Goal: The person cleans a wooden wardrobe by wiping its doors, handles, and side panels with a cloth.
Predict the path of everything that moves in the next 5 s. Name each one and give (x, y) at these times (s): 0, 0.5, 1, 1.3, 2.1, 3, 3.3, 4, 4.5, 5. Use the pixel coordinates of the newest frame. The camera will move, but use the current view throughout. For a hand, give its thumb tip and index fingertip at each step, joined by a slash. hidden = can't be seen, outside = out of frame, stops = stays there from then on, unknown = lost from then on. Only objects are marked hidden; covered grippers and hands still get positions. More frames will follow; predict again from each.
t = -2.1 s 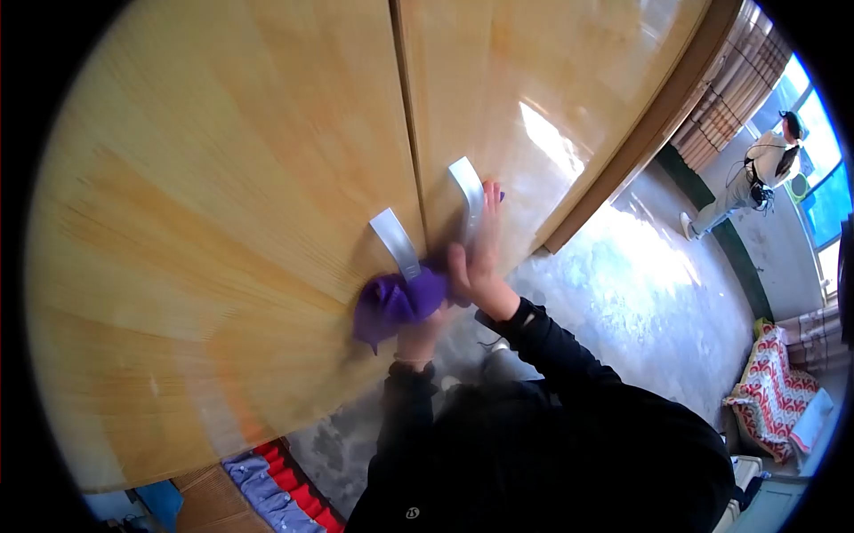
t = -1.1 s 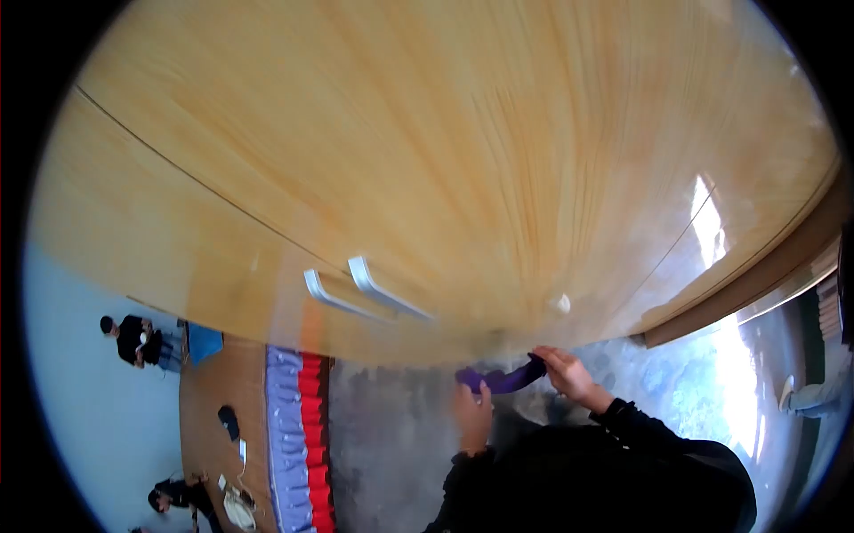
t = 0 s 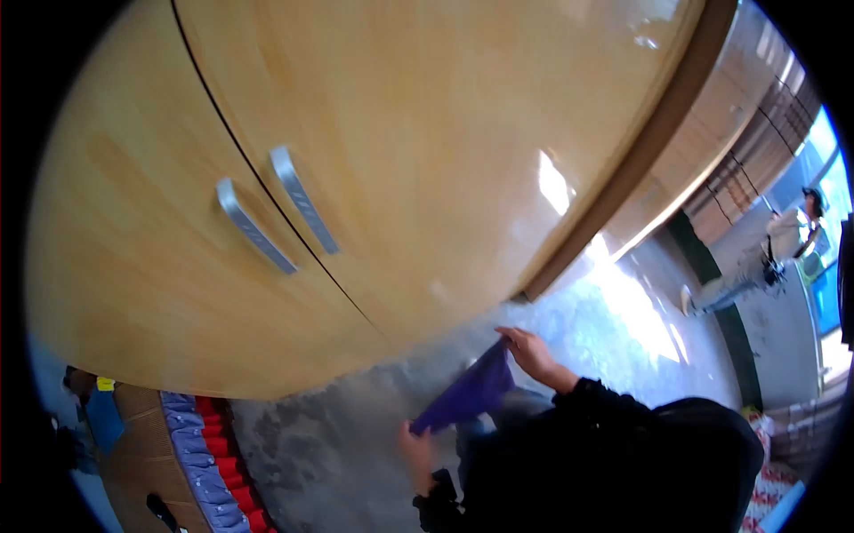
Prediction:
purple cloth: (472, 390) (474, 403) (535, 285) (583, 184) (578, 87) (447, 154) (542, 127) (563, 171) (561, 201) (464, 226)
left hand: (430, 426)/(415, 426) (425, 441)/(413, 448) (484, 330)/(478, 308) (558, 234)/(548, 208) (564, 153)/(533, 110) (440, 228)/(398, 193) (518, 184)/(489, 142) (547, 198)/(529, 174) (561, 250)/(539, 226) (455, 282)/(430, 258)
right hand: (510, 343)/(502, 329) (542, 355)/(539, 351) (582, 253)/(579, 248) (622, 179)/(626, 168) (600, 60)/(617, 35) (454, 135)/(428, 104) (556, 109)/(567, 76) (582, 166)/(592, 147) (575, 191)/(574, 172) (486, 214)/(472, 203)

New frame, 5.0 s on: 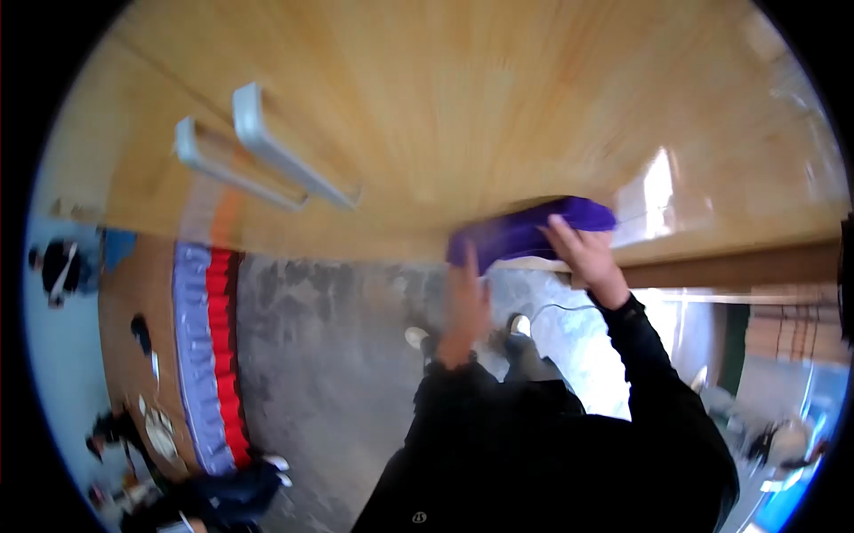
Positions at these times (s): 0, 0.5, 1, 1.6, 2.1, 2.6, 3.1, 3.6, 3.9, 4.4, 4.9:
purple cloth: (524, 232) (356, 230) (321, 276) (268, 295) (195, 330) (274, 254) (305, 287) (342, 294) (362, 319) (244, 285) (130, 225)
left hand: (482, 282)/(467, 245) (329, 273)/(309, 239) (307, 316)/(272, 288) (219, 284)/(137, 278) (242, 343)/(195, 328) (299, 266)/(294, 259) (317, 291)/(302, 271) (336, 331)/(336, 308) (335, 346)/(330, 325) (227, 307)/(211, 291) (126, 243)/(124, 243)
right hand: (558, 235)/(547, 218) (395, 236)/(374, 222) (388, 285)/(368, 257) (404, 307)/(465, 332) (222, 354)/(155, 371) (286, 259)/(252, 273) (316, 290)/(320, 305) (355, 293)/(346, 295) (402, 346)/(429, 330) (294, 301)/(294, 305) (122, 242)/(108, 231)

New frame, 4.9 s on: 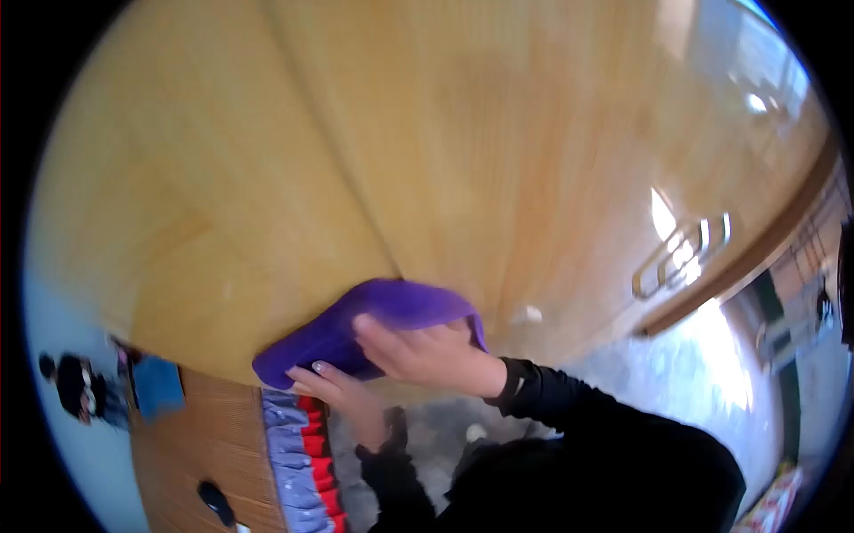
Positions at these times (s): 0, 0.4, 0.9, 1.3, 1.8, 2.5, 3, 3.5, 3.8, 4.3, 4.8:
purple cloth: (360, 324) (459, 349) (592, 329) (642, 312) (551, 365) (497, 444) (556, 507) (591, 524) (634, 503) (600, 512) (621, 402)
left hand: (318, 365)/(292, 369) (446, 362)/(424, 361) (582, 361)/(560, 345) (619, 330)/(614, 326) (522, 387)/(521, 369) (439, 440)/(441, 433) (512, 514)/(515, 501) (562, 513)/(560, 506) (568, 506)/(560, 505) (547, 494)/(547, 495) (545, 391)/(537, 392)
right hand: (369, 347)/(361, 318) (463, 361)/(445, 357) (611, 329)/(630, 307) (662, 312)/(683, 291) (579, 384)/(602, 358) (563, 440)/(561, 433) (613, 512)/(611, 506) (635, 509)/(635, 503) (665, 519)/(666, 511) (659, 489)/(657, 482) (689, 403)/(687, 393)

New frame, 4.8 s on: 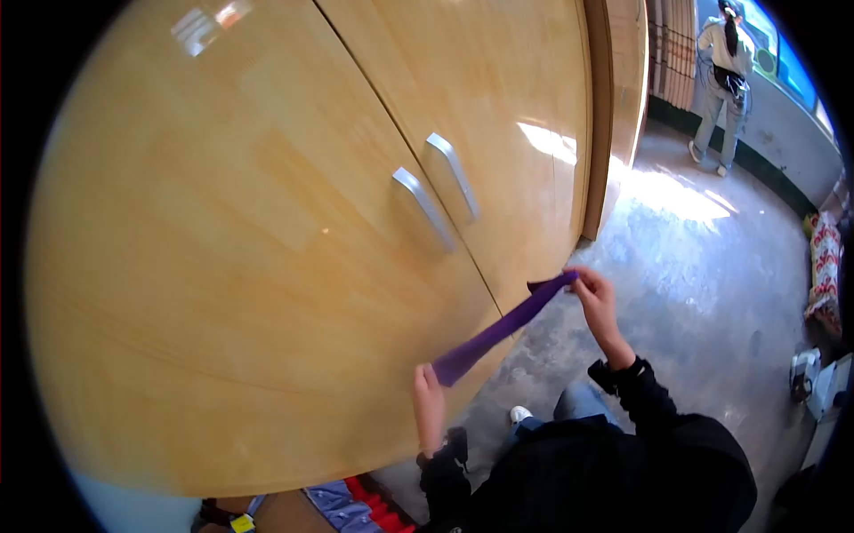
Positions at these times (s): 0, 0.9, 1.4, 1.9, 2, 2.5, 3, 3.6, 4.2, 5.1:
purple cloth: (502, 329) (427, 194) (437, 205) (392, 219) (383, 232) (377, 189) (349, 176) (393, 216) (404, 278) (254, 333)
left hand: (430, 367)/(433, 371) (425, 225)/(405, 225) (433, 216)/(402, 239) (386, 232)/(357, 244) (381, 252)/(351, 263) (383, 207)/(351, 202) (359, 174)/(356, 165) (405, 228)/(401, 222) (413, 321)/(391, 294) (248, 350)/(218, 331)
right hand: (574, 277)/(566, 271) (442, 191)/(433, 160) (449, 211)/(433, 204) (398, 224)/(379, 221) (388, 236)/(368, 232) (398, 185)/(375, 173) (378, 181)/(361, 163) (393, 203)/(390, 194) (444, 247)/(422, 240) (287, 307)/(273, 264)

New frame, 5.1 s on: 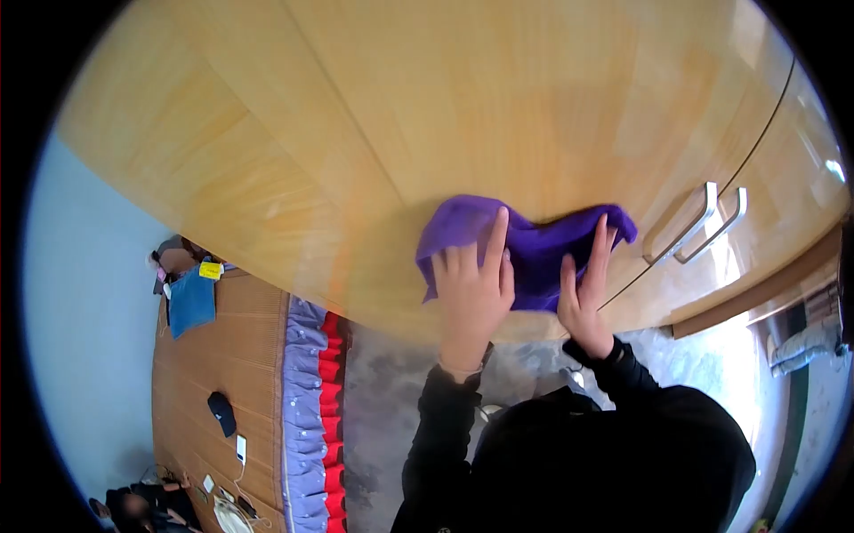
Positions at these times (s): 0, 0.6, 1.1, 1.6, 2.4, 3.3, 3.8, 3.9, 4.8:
purple cloth: (526, 251) (420, 245) (322, 231) (237, 245) (344, 265) (531, 309) (391, 317) (382, 319) (431, 277)
left hand: (503, 256)/(494, 214) (392, 265)/(369, 242) (320, 248)/(279, 220) (246, 262)/(212, 256) (304, 271)/(293, 246) (493, 325)/(506, 318) (364, 335)/(373, 328) (353, 334)/(361, 326) (424, 278)/(412, 257)
right hand: (572, 259)/(602, 219) (437, 234)/(448, 208) (356, 229)/(356, 192) (229, 254)/(211, 226) (384, 259)/(400, 236) (545, 306)/(575, 298) (416, 320)/(430, 313) (403, 321)/(404, 318) (481, 287)/(482, 286)

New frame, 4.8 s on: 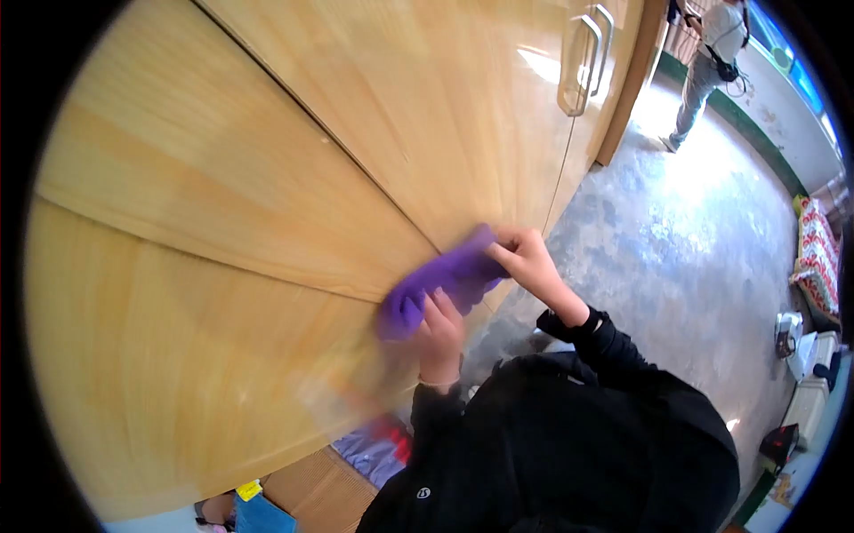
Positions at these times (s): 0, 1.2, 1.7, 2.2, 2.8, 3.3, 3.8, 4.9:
purple cloth: (442, 282) (298, 445) (287, 451) (247, 489) (282, 436) (279, 461) (292, 454) (535, 181)
left hand: (436, 291)/(409, 282) (286, 479)/(244, 481) (277, 484)/(274, 468) (245, 486)/(219, 479) (313, 457)/(301, 445) (451, 511)/(459, 504) (364, 483)/(370, 464) (461, 215)/(450, 117)
right hand: (492, 244)/(490, 244) (299, 441)/(277, 437) (290, 433)/(259, 428) (248, 471)/(224, 456) (258, 460)/(230, 446) (270, 456)/(243, 449) (284, 446)/(252, 439) (576, 116)/(570, 78)

